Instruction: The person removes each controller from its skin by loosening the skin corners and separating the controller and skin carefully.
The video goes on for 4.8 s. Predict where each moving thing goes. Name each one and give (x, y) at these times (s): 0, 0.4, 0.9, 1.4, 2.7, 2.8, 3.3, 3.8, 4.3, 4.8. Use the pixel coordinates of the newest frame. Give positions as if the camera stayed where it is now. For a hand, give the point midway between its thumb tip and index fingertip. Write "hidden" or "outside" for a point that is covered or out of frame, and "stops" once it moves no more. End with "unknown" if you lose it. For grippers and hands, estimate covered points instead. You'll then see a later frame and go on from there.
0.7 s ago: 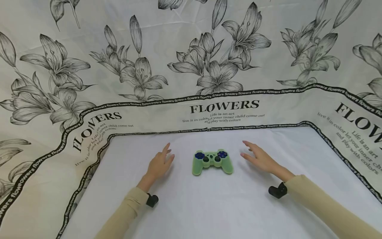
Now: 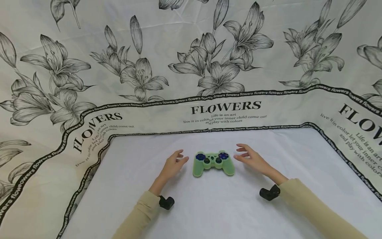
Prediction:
left hand: (192, 153) (197, 154) (201, 154) (204, 156) (204, 158) (204, 158) (205, 159) (204, 160) (204, 161) (204, 164)
right hand: (241, 149) (236, 150) (233, 151) (230, 154) (230, 156) (230, 155) (230, 156) (230, 156) stops

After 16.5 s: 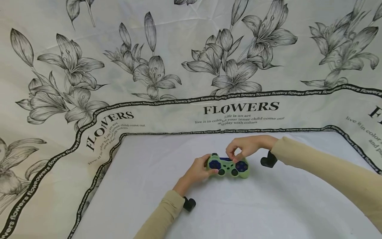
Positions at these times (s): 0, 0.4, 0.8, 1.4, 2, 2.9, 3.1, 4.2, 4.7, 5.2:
right hand: (240, 161) (240, 160) (240, 160) (242, 159) (245, 159) (248, 158) (248, 158) (253, 162) (255, 164) (256, 167)

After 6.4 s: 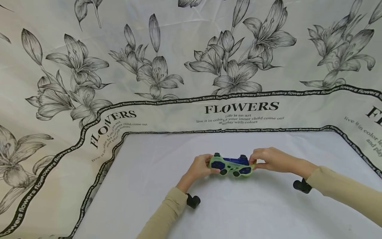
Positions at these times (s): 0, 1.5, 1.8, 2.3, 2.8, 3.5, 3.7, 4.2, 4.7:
right hand: (257, 168) (259, 171) (258, 171) (258, 173) (258, 173) (256, 170) (256, 170) (254, 166) (248, 160)

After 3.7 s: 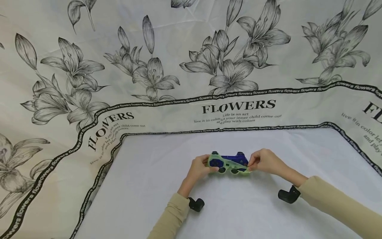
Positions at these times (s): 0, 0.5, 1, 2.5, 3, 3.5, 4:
left hand: (222, 161) (222, 162) (221, 161) (222, 163) (222, 162) (220, 160) (220, 153)
right hand: (254, 169) (252, 165) (246, 158) (247, 156) (246, 157) stops

